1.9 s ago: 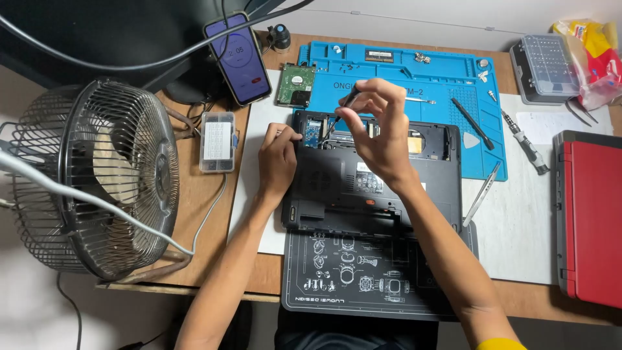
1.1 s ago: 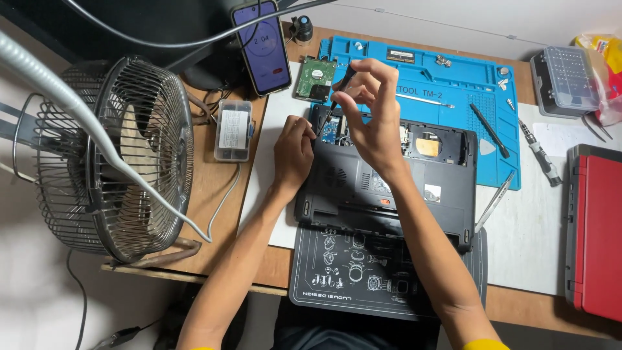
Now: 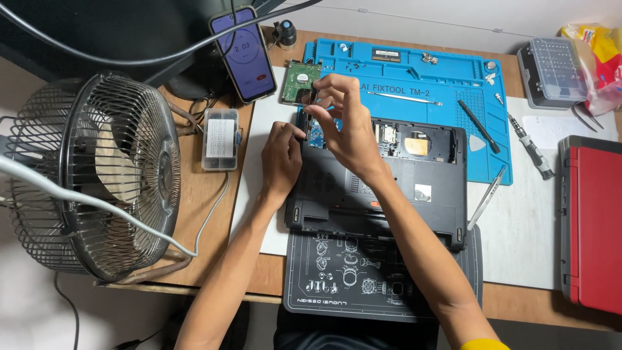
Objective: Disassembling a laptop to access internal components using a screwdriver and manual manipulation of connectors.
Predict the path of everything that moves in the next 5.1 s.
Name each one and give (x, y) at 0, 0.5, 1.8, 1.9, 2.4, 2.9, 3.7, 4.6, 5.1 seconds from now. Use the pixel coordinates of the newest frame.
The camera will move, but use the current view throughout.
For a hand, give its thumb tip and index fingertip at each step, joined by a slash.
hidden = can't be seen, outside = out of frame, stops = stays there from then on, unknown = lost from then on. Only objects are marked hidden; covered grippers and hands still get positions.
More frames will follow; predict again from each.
left hand: (288, 139)/(302, 139) (290, 136)/(302, 139) (292, 135)/(302, 139) (292, 136)/(302, 138) (290, 137)/(299, 140) (293, 137)/(297, 142) (298, 138)/(301, 138) (299, 140)/(299, 142) (304, 140)/(303, 137)
right hand: (309, 105)/(319, 82) (310, 107)/(328, 95) (309, 106)/(311, 95) (309, 105)/(311, 88) (299, 112)/(309, 95) (299, 110)/(312, 92) (298, 116)/(310, 103) (303, 112)/(306, 89) (314, 104)/(311, 81)

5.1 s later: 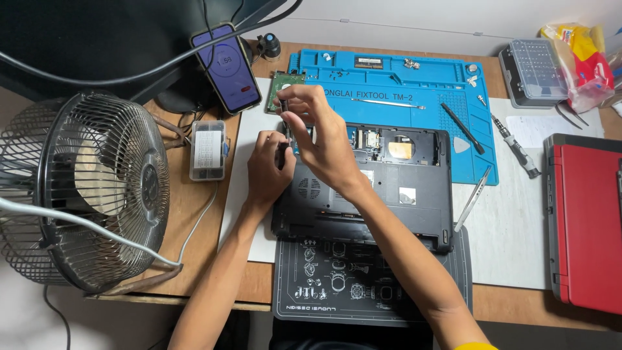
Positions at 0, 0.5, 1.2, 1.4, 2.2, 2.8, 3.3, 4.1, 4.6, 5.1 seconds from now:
black screwdriver with blue cap: (286, 117) (291, 116) (295, 115) (296, 114) (287, 133) (292, 133) (308, 140) (353, 110) (353, 65) (358, 59)
left hand: (288, 147)/(287, 145) (288, 145)/(289, 145) (291, 140)/(293, 144) (291, 140)/(295, 139) (288, 143)/(290, 143) (293, 145)/(290, 149) (307, 155)/(294, 142) (297, 148)/(294, 143) (290, 144)/(293, 144) (286, 144)/(291, 142)
right hand: (287, 113)/(281, 91) (295, 108)/(293, 84) (299, 107)/(300, 80) (298, 107)/(302, 80) (292, 146)/(292, 140) (299, 147)/(296, 141) (306, 159)/(307, 143) (344, 129)/(347, 125) (356, 77)/(360, 70) (353, 60)/(361, 67)

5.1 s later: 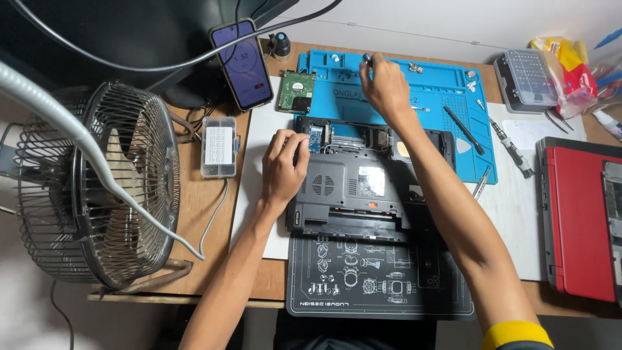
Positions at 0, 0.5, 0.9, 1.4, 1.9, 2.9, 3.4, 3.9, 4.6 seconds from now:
black screwdriver with blue cap: (368, 61) (379, 116) (487, 137) (516, 140) (508, 142) stops
right hand: (364, 62)/(370, 69) (365, 123)/(359, 104) (500, 128)/(532, 125) (531, 130)/(562, 125) (509, 127)/(551, 128) (504, 124)/(542, 122) (531, 119)/(564, 126) (524, 122)/(555, 127) (529, 120)/(549, 121)

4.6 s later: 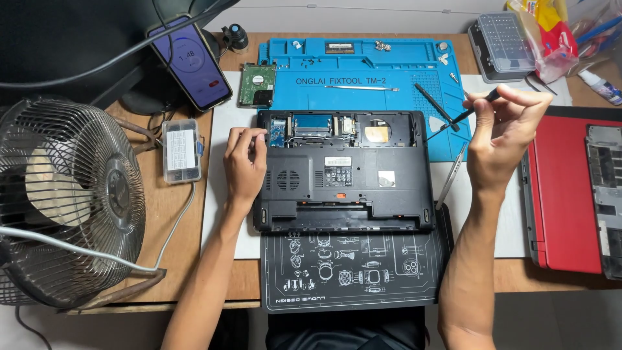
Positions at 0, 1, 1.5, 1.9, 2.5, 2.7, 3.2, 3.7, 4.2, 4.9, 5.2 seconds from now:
black screwdriver with blue cap: (462, 117) (457, 118) (457, 117) (460, 117) (456, 120) (457, 117) (457, 117) (454, 121) (461, 117) (460, 112) (418, 115)
right hand: (482, 95)/(502, 94) (474, 103)/(489, 100) (475, 100)/(491, 100) (477, 99)/(498, 101) (465, 103)/(495, 102) (481, 106)/(493, 98) (472, 103)/(492, 94) (462, 105)/(488, 103) (477, 105)/(501, 95) (473, 112)/(488, 102) (446, 109)/(451, 99)

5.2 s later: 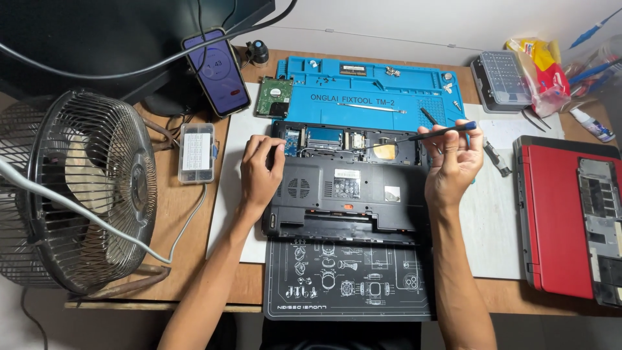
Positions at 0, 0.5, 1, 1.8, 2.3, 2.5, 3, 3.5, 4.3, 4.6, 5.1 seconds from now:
black screwdriver with blue cap: (428, 134) (385, 147) (380, 147) (377, 149) (375, 149) (373, 150) (373, 148) (372, 149) (374, 148) (375, 147) (379, 149)
left hand: (280, 146)/(284, 145) (312, 169)/(310, 156) (308, 166)/(309, 162) (307, 167)/(309, 162) (305, 165)/(308, 160) (307, 167)/(309, 157) (308, 166)/(310, 158) (309, 166)/(310, 160) (307, 162)/(307, 162) stops
right hand: (454, 130)/(459, 122) (415, 139)/(419, 130) (409, 141)/(414, 131) (404, 143)/(409, 134) (402, 144)/(408, 135) (399, 146)/(404, 136) (398, 146)/(404, 137) (398, 145)/(405, 137) (397, 146)/(404, 137) (400, 145)/(406, 137) (402, 143)/(407, 136)

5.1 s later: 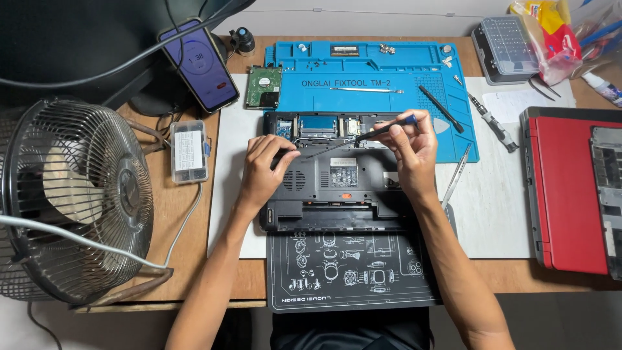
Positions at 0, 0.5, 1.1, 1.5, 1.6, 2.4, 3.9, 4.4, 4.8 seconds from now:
black screwdriver with blue cap: (371, 134) (375, 132) (375, 131) (374, 130) (372, 132) (446, 127) (446, 135) (332, 126) (311, 132)
black laptop: (345, 173) (345, 173) (345, 173) (345, 173) (345, 173) (350, 172) (358, 163) stops
left hand: (298, 151)/(295, 152) (298, 126)/(296, 127) (318, 65)/(319, 65) (316, 75)/(313, 71) (303, 84)/(304, 84) (280, 164)/(262, 147) (288, 142)/(270, 123) (279, 143)/(272, 128) (278, 143)/(273, 128)
right hand: (394, 126)/(400, 118) (398, 121)/(402, 114) (395, 121)/(401, 117) (396, 120)/(403, 117) (391, 121)/(401, 111) (446, 135)/(438, 126) (431, 139)/(449, 144) (332, 146)/(334, 137) (298, 154)/(298, 141)

